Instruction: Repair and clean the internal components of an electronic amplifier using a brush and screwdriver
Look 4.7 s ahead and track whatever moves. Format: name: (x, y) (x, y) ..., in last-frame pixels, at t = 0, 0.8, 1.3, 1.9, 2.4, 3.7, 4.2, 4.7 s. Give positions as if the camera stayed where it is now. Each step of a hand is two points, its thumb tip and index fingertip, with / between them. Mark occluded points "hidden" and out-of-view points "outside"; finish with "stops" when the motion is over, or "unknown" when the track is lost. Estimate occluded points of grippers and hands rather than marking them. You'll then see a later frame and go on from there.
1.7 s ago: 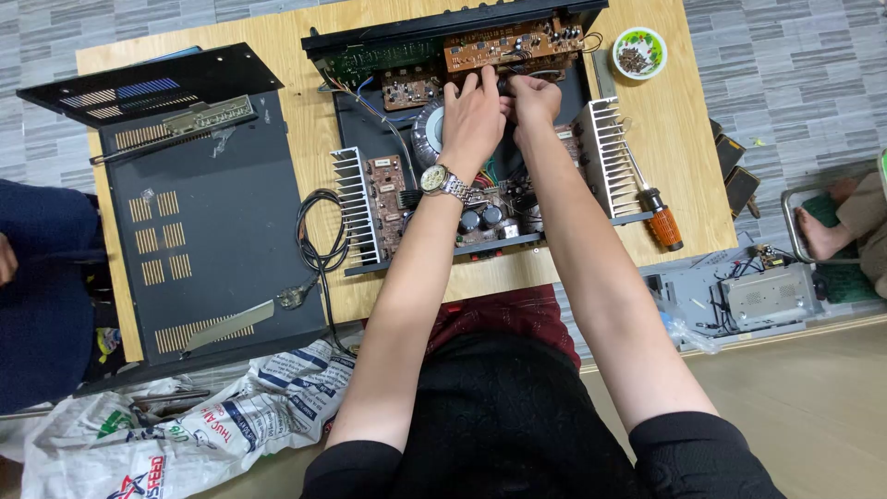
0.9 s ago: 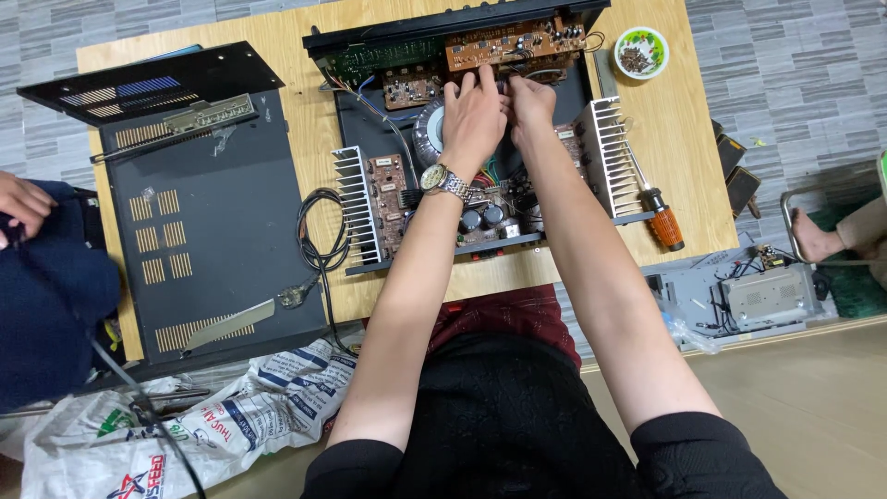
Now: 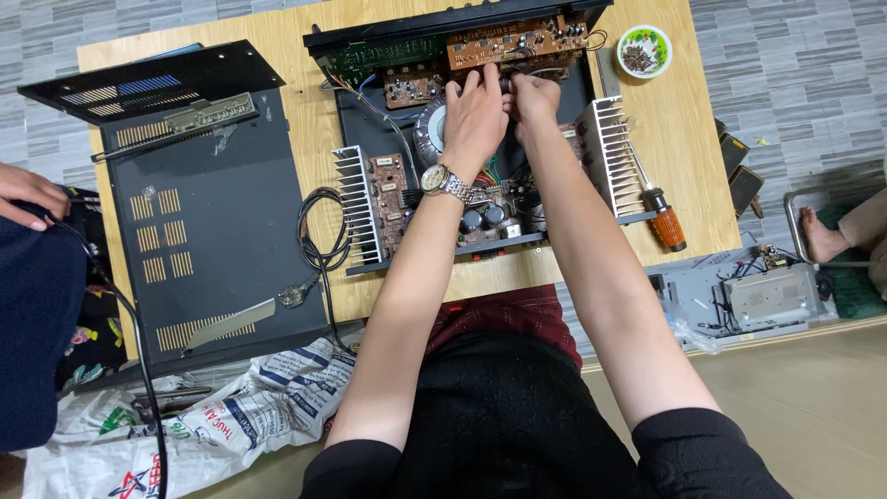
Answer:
left hand: (496, 110)/(496, 71) (499, 107)/(498, 67) (497, 108)/(499, 64) (496, 107)/(500, 63) (499, 107)/(499, 62) (498, 107)/(493, 66) (497, 106)/(494, 60) (500, 102)/(490, 54)

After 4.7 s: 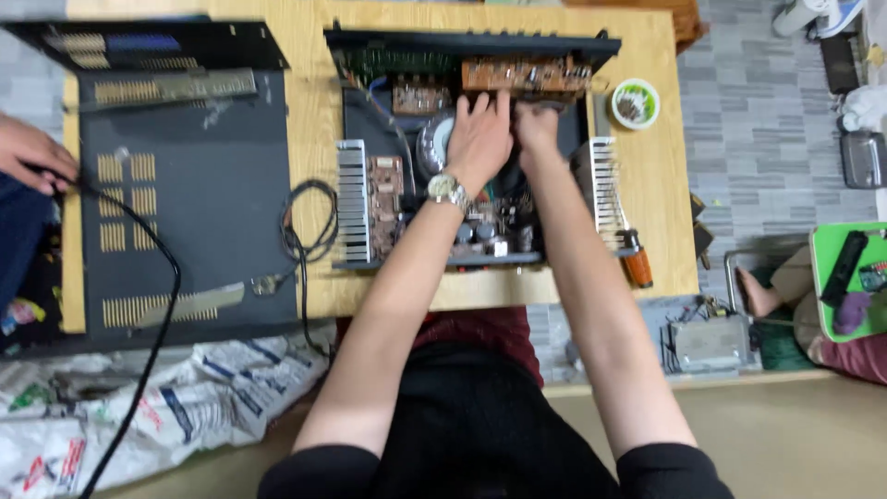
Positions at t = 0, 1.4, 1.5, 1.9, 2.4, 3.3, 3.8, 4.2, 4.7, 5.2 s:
orange-handled screwdriver: (626, 233) (644, 238) (662, 244) (674, 247) (658, 241) (640, 247) (631, 232) stops
small white-handled brush with yellow bristles: hidden (638, 183) (651, 197) (656, 214) (641, 212) (637, 225) (532, 216) (570, 246) (677, 182) (608, 122)
left hand: (505, 132)/(503, 86) (434, 226)/(423, 208) (433, 228)/(424, 211) (438, 218)/(428, 205) (570, 233)/(563, 218) (645, 240)/(656, 217) (490, 224)/(484, 212) (539, 254)/(542, 237) (430, 207)/(420, 188) (425, 205)/(416, 194)
right hand: (517, 102)/(514, 105) (634, 257)/(654, 245) (657, 264)/(676, 254) (672, 267)/(678, 258) (656, 259)/(662, 252) (632, 251)/(648, 243) (682, 248)/(683, 236) (624, 248)/(608, 245) (695, 205)/(698, 200) (616, 137)/(626, 131)

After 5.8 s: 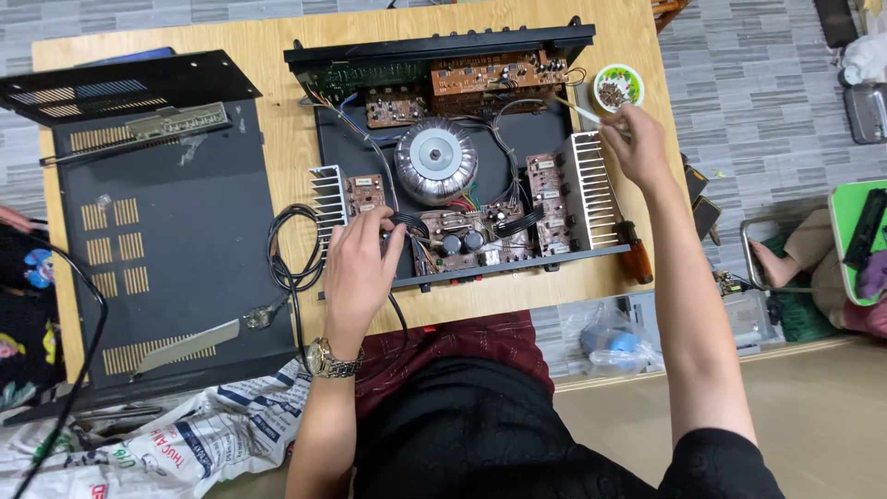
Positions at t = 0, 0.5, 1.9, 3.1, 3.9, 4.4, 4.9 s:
small white-handled brush with yellow bristles: (585, 114) (590, 124) (583, 107) (663, 155) (509, 139) (508, 129) (514, 128)
right hand: (599, 129)/(605, 123) (614, 139)/(624, 142) (612, 117)/(612, 114) (674, 197)/(650, 194) (497, 171)/(500, 155) (493, 161)/(502, 156) (494, 157)/(507, 126)

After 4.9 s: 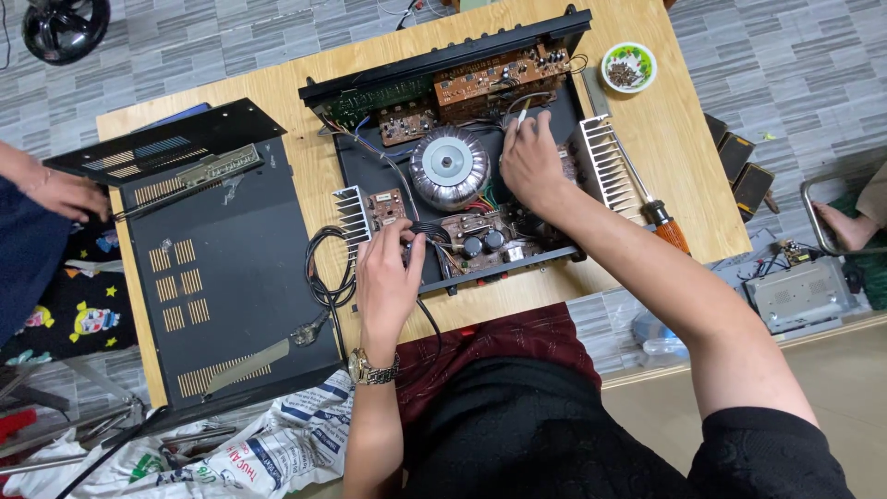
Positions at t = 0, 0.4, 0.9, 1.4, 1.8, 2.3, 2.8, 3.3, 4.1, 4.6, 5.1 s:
small white-handled brush with yellow bristles: (521, 122) (507, 143) (516, 142) (512, 144) (520, 129) (522, 131) (513, 119) (519, 133) (515, 118) (517, 116) (544, 151)
right hand: (505, 153)/(514, 121) (500, 184)/(500, 156) (510, 173)/(511, 147) (498, 182)/(509, 145) (511, 167)/(525, 161) (510, 177)/(522, 152) (509, 149)/(508, 121) (526, 171)/(517, 138) (521, 156)/(510, 124) (524, 149)/(514, 125) (573, 179)/(558, 166)

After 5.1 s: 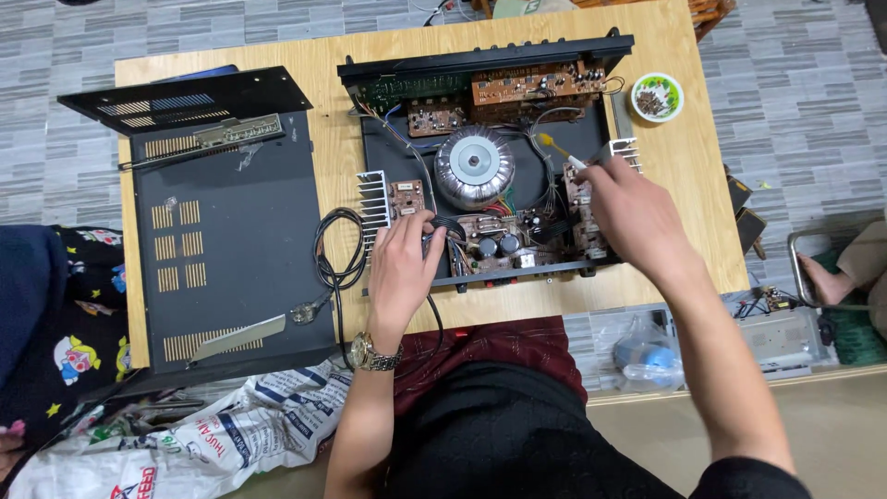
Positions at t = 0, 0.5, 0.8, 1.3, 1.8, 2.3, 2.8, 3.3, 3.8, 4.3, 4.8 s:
small white-handled brush with yellow bristles: (574, 162) (414, 259) (303, 201) (356, 157) (345, 161) (376, 147) (382, 128) (381, 132) (382, 125) (381, 127) (375, 134)
left hand: (444, 231)/(435, 220) (418, 255)/(449, 249) (291, 224)/(299, 214) (352, 154)/(343, 162) (345, 166)/(342, 176) (377, 153)/(364, 161) (384, 130)/(372, 140) (379, 139)/(367, 149) (382, 136)/(378, 124) (380, 140)/(375, 127) (369, 148)/(363, 141)
right hand: (599, 193)/(585, 179) (462, 266)/(442, 260) (547, 207)/(544, 220) (534, 211)/(540, 223) (529, 216)/(537, 223) (527, 216)/(534, 223) (529, 220)/(535, 226) (529, 226)/(536, 230) (523, 232)/(531, 231) (519, 234)/(531, 232) (513, 231)/(521, 228)

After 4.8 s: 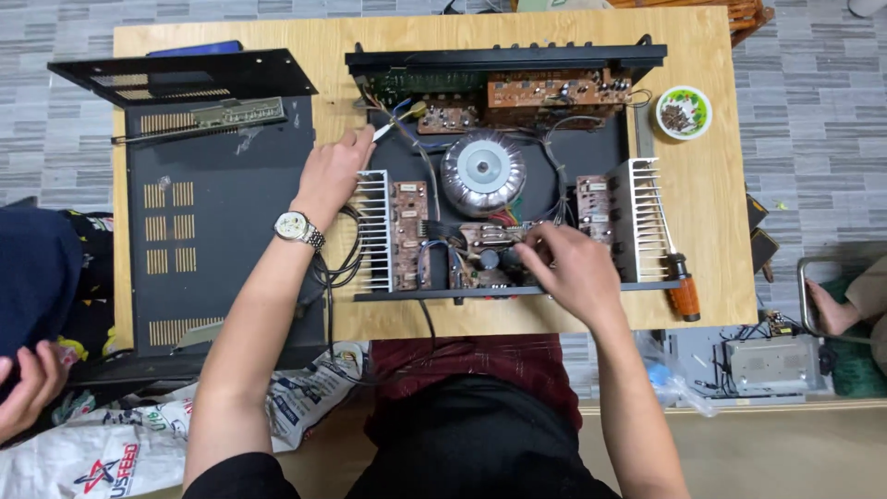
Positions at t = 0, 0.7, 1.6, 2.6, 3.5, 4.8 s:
small white-handled brush with yellow bristles: (384, 130) (355, 129) (405, 109) (422, 109) (437, 109) (443, 115)
left hand: (376, 145)/(370, 136) (339, 142)/(325, 146) (401, 112)/(388, 115) (414, 118)/(407, 120) (431, 122)/(419, 118) (427, 120)/(425, 122)

